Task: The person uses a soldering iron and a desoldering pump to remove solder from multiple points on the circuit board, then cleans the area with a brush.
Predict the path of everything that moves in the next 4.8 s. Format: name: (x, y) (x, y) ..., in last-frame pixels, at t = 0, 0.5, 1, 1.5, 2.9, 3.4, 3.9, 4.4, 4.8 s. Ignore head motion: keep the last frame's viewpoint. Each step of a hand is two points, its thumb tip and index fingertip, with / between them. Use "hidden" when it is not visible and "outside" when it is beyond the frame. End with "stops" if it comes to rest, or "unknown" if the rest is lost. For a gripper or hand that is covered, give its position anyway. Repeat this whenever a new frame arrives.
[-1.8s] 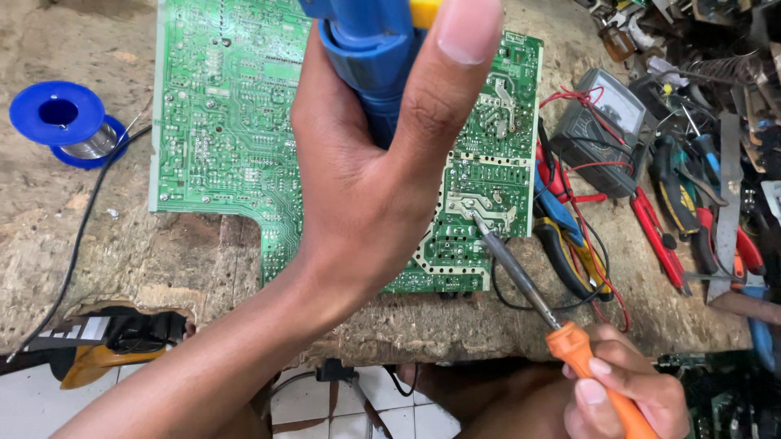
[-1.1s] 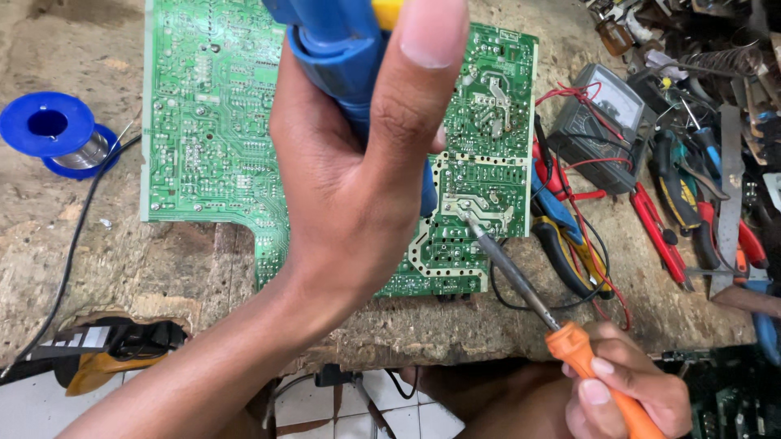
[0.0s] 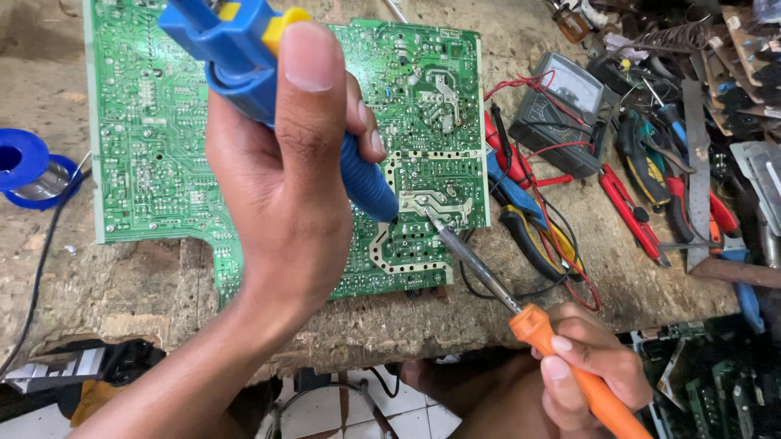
blue desoldering pump: (259, 98) (231, 109) (187, 118) (171, 117) (252, 86) (233, 107) (290, 82) (387, 26) (400, 28)
orange-handled soldering iron: (531, 324) (538, 311) (534, 313) (542, 294) (521, 316) (541, 297) (545, 287) stops
left hand: (311, 60)/(334, 85) (283, 76)/(304, 87) (226, 72)/(273, 102) (213, 75)/(266, 98) (298, 53)/(325, 93) unknown
right hand: (555, 360)/(563, 348) (571, 338)/(581, 341) (565, 340)/(574, 339) (574, 317)/(586, 323) (544, 347)/(553, 338) (574, 313)/(592, 331) (579, 302)/(597, 315) (580, 295)/(600, 308) (581, 294)/(601, 310)

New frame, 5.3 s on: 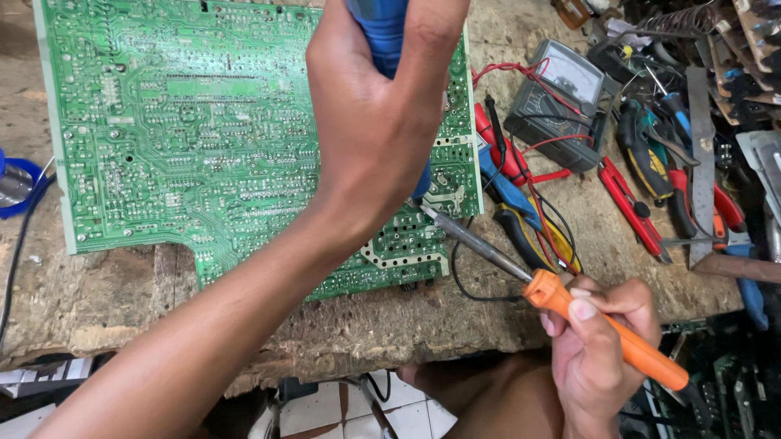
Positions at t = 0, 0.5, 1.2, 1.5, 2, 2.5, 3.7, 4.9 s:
blue desoldering pump: (381, 22) (410, 31) (234, 28) (57, 33) hidden hidden (287, 210) (288, 389)
orange-handled soldering iron: (545, 290) (543, 292) (544, 308) (574, 308) (565, 305) (572, 310) (672, 267) (590, 285)
left hand: outside/(410, 41) (471, 0)/(423, 72) outside outside unknown
right hand: (582, 304)/(599, 320) (577, 309)/(599, 318) (579, 336)/(591, 332) (612, 340)/(626, 330) (610, 335)/(618, 331) (616, 340)/(621, 332) (710, 313)/(690, 298) (671, 373)/(626, 342)

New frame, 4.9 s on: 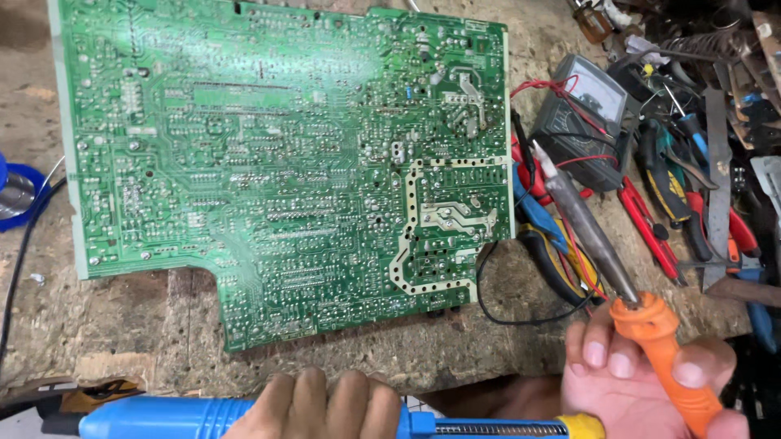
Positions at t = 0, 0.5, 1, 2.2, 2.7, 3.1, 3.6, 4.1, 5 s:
blue desoldering pump: (323, 421) (350, 433) outside (217, 46) (223, 59) (191, 114) (243, 95) (287, 73) (362, 85)
orange-handled soldering iron: (642, 320) (620, 347) (601, 390) (572, 339) (567, 334) (555, 356) (540, 364) (565, 344) (532, 355)
right hand: (735, 420)/(683, 383) outside/(643, 410) outside/(605, 423) (619, 382)/(615, 366) (617, 376)/(606, 356) (591, 390)/(563, 380) (559, 381)/(537, 376) (581, 403)/(595, 369) (535, 386)/(553, 387)

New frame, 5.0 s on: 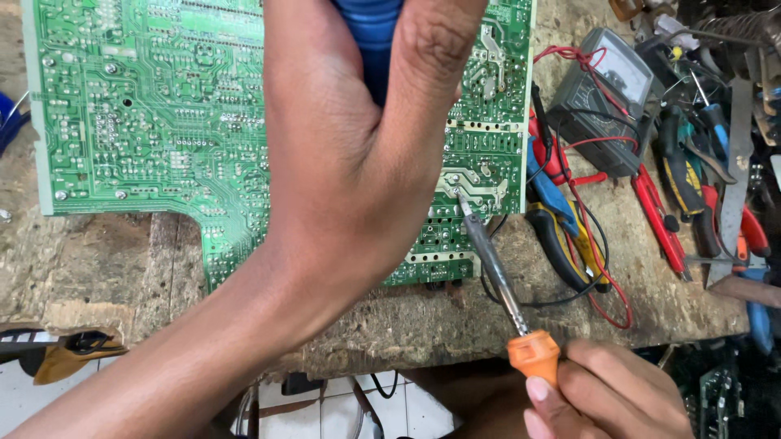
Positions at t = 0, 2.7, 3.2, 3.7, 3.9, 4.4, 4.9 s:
blue desoldering pump: (370, 24) hidden (335, 364) (357, 405) (350, 410) (353, 437) (442, 435)
orange-handled soldering iron: (533, 352) (585, 368) outside (718, 330) (712, 343) (665, 361) (700, 397)
right hand: (534, 385)/(553, 387) (603, 432)/(603, 393) outside outside/(743, 388) outside/(739, 402) outside/(684, 421) outside

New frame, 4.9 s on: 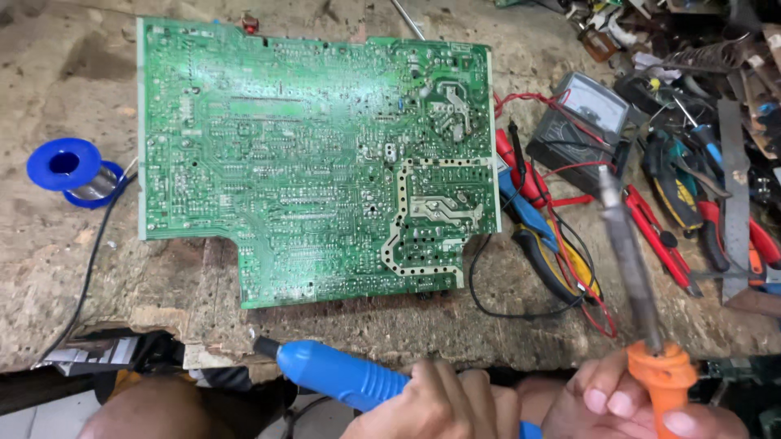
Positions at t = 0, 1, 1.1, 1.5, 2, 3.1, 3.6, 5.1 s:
blue desoldering pump: (421, 400) (368, 5) (349, 54) (310, 57) (308, 75) (316, 79) (316, 84) (298, 80)
orange-handled soldering iron: (660, 366) (599, 227) (594, 229) (575, 234) (576, 247) (567, 270) (571, 257) (549, 285)
left hand: (491, 376)/(467, 415) outside/(433, 33) (429, 36)/(411, 67) (357, 55)/(385, 108) (351, 59)/(372, 73) (363, 60)/(380, 82) (364, 55)/(375, 84) (332, 49)/(356, 69)
right hand: (678, 415)/(633, 409) (633, 232)/(627, 233) (625, 235)/(620, 234) (608, 241)/(602, 239) (608, 260)/(616, 253) (606, 291)/(596, 280) (593, 279)/(612, 271) (570, 310)/(589, 316)

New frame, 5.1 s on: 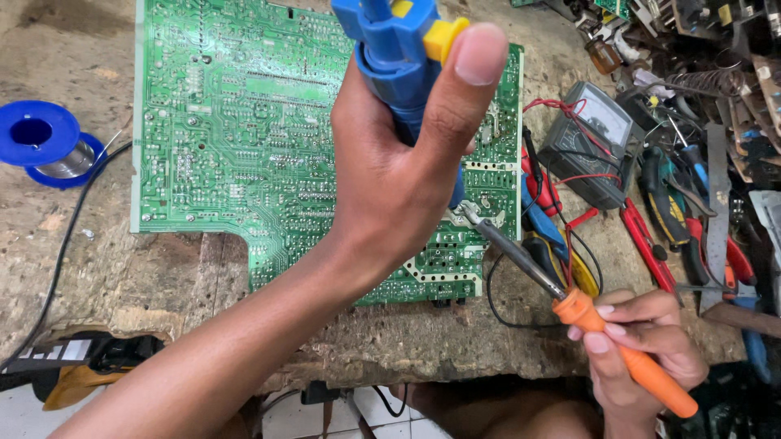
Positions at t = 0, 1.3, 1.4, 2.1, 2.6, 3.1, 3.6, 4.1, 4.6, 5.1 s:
blue desoldering pump: (403, 83) (408, 91) (408, 91) (409, 86) (410, 87) (411, 83) (407, 86) (413, 92) (435, 96) (452, 75)
orange-handled soldering iron: (575, 307) (514, 346) (514, 346) (564, 317) (552, 329) (549, 330) (533, 339) stops
left hand: (481, 56)/(457, 76) (496, 64)/(459, 86) (496, 66)/(458, 84) (498, 61)/(466, 100) (495, 63)/(470, 81) (492, 62)/(470, 71) (489, 70)/(457, 75) (488, 74)/(465, 87) (513, 64)/(481, 93) (524, 55)/(474, 91)
right hand: (597, 334)/(614, 341) (499, 381)/(514, 386) (500, 383)/(515, 385) (581, 355)/(598, 359) (557, 361)/(580, 368) (548, 368)/(567, 370) (521, 382)/(542, 384) (528, 374)/(545, 375) stops

